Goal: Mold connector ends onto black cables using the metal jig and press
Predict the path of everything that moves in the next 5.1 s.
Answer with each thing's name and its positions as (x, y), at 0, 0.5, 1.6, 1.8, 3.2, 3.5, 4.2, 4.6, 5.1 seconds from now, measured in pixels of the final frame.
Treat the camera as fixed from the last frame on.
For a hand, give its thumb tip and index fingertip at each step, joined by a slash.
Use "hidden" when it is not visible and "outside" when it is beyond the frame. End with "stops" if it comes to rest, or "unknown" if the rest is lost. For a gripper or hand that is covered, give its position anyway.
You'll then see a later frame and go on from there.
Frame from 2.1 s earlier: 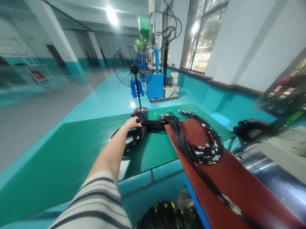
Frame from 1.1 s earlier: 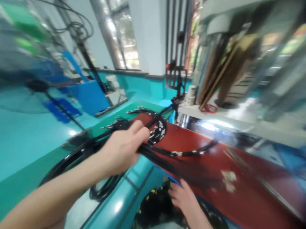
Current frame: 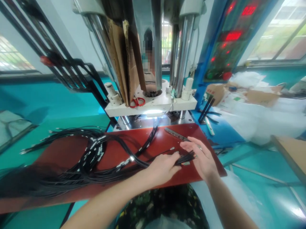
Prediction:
black cable bundle with metal connectors: (115, 176) (118, 175) (120, 172) (118, 175) (127, 174) (124, 172) (124, 171) (123, 171) (121, 172)
long metal jig bar: (181, 137) (181, 137) (181, 137) (181, 137) (194, 138) (195, 139) (191, 137) (192, 139) (187, 139)
left hand: (180, 167)/(180, 163) (182, 158)/(182, 161) (184, 152)/(182, 152) (185, 155)/(182, 153) (188, 157)/(188, 156) (193, 160)/(189, 163) (191, 159)/(193, 165) (187, 147)/(185, 152) (189, 152)/(186, 156)
right hand: (194, 144)/(189, 138) (193, 144)/(188, 143) (192, 143)/(188, 137) (201, 149)/(194, 140) (198, 146)/(192, 146) (198, 147)/(192, 146) (194, 148)/(189, 147) (196, 148)/(192, 142) (193, 148)/(188, 142)

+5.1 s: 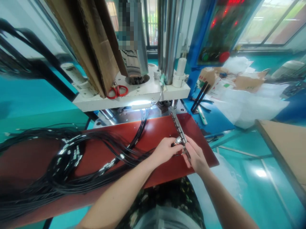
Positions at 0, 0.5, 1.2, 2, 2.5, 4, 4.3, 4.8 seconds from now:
long metal jig bar: (180, 132) (181, 131) (180, 132) (180, 131) (179, 132) (174, 130) (175, 130) (170, 132)
left hand: (182, 146)/(179, 150) (180, 143)/(176, 143) (179, 142)/(176, 147) (175, 138)/(173, 143) (177, 137)/(175, 143) (172, 133)/(170, 139) (169, 131)/(164, 135) (168, 133)/(162, 136)
right hand: (186, 142)/(181, 134) (186, 142)/(182, 134) (186, 142)/(182, 135) (186, 143)/(182, 135) (185, 143)/(181, 135) (182, 146)/(179, 137) (184, 145)/(180, 137) (179, 147)/(176, 138)

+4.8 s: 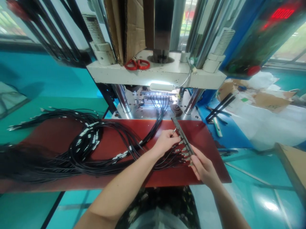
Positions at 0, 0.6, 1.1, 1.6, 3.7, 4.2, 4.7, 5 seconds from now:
black cable bundle with metal connectors: (112, 169) (115, 168) (121, 173) (129, 181) (115, 183) stops
black cable bundle with white labels: (120, 156) (120, 156) (120, 156) (120, 156) (153, 131) (152, 126) (157, 129) (179, 145)
long metal jig bar: (183, 137) (184, 139) (182, 138) (184, 138) (188, 141) stops
long metal jig bar: (159, 94) (159, 94) (159, 94) (159, 94) hidden hidden hidden (163, 105)
left hand: (183, 138)/(176, 140) (179, 133)/(173, 138) (178, 133)/(175, 136) (186, 157)/(185, 154) (164, 120)/(163, 118) (164, 117)/(162, 114) (169, 119)/(172, 118) (182, 123)/(192, 126)

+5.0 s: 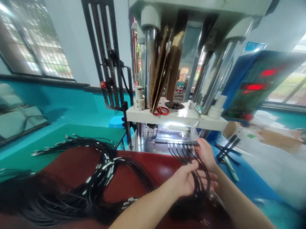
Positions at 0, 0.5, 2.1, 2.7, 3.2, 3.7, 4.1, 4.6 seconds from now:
black cable bundle with metal connectors: (151, 226) (151, 226) (151, 226) (151, 226) (151, 226) (126, 217) (121, 180) (124, 168)
black cable bundle with white labels: (198, 188) (172, 211) (167, 168) (167, 171) (167, 170) (158, 156) (116, 132) (106, 150)
long metal jig bar: (177, 142) (208, 152) hidden (199, 169) stops
left hand: (198, 163)/(207, 166) (226, 208)/(223, 225) (145, 145)/(148, 147) (145, 144)/(147, 147) (145, 142)/(149, 146) (138, 134)/(141, 139) (84, 107)/(87, 110) (74, 134)/(68, 135)
right hand: (197, 139)/(195, 140) (233, 156)/(231, 158) unknown

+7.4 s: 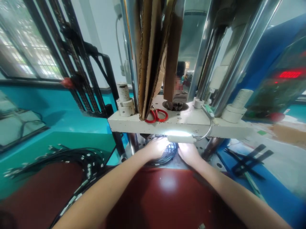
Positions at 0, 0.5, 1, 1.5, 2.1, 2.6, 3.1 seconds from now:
black cable bundle with metal connectors: (160, 160) (155, 162) (156, 163) stops
left hand: (166, 148)/(170, 145) (158, 146)/(164, 143) (159, 146)/(168, 141) (161, 148)/(172, 142) (165, 148)/(172, 141) (164, 149)/(174, 138) (163, 148)/(172, 136)

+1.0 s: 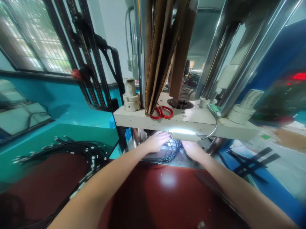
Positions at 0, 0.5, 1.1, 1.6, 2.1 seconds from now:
left hand: (162, 143)/(171, 139) (163, 145)/(175, 140) (167, 146)/(175, 139) (166, 147)/(177, 136) (165, 145)/(174, 134)
right hand: (184, 142)/(181, 141) (186, 148)/(180, 140) stops

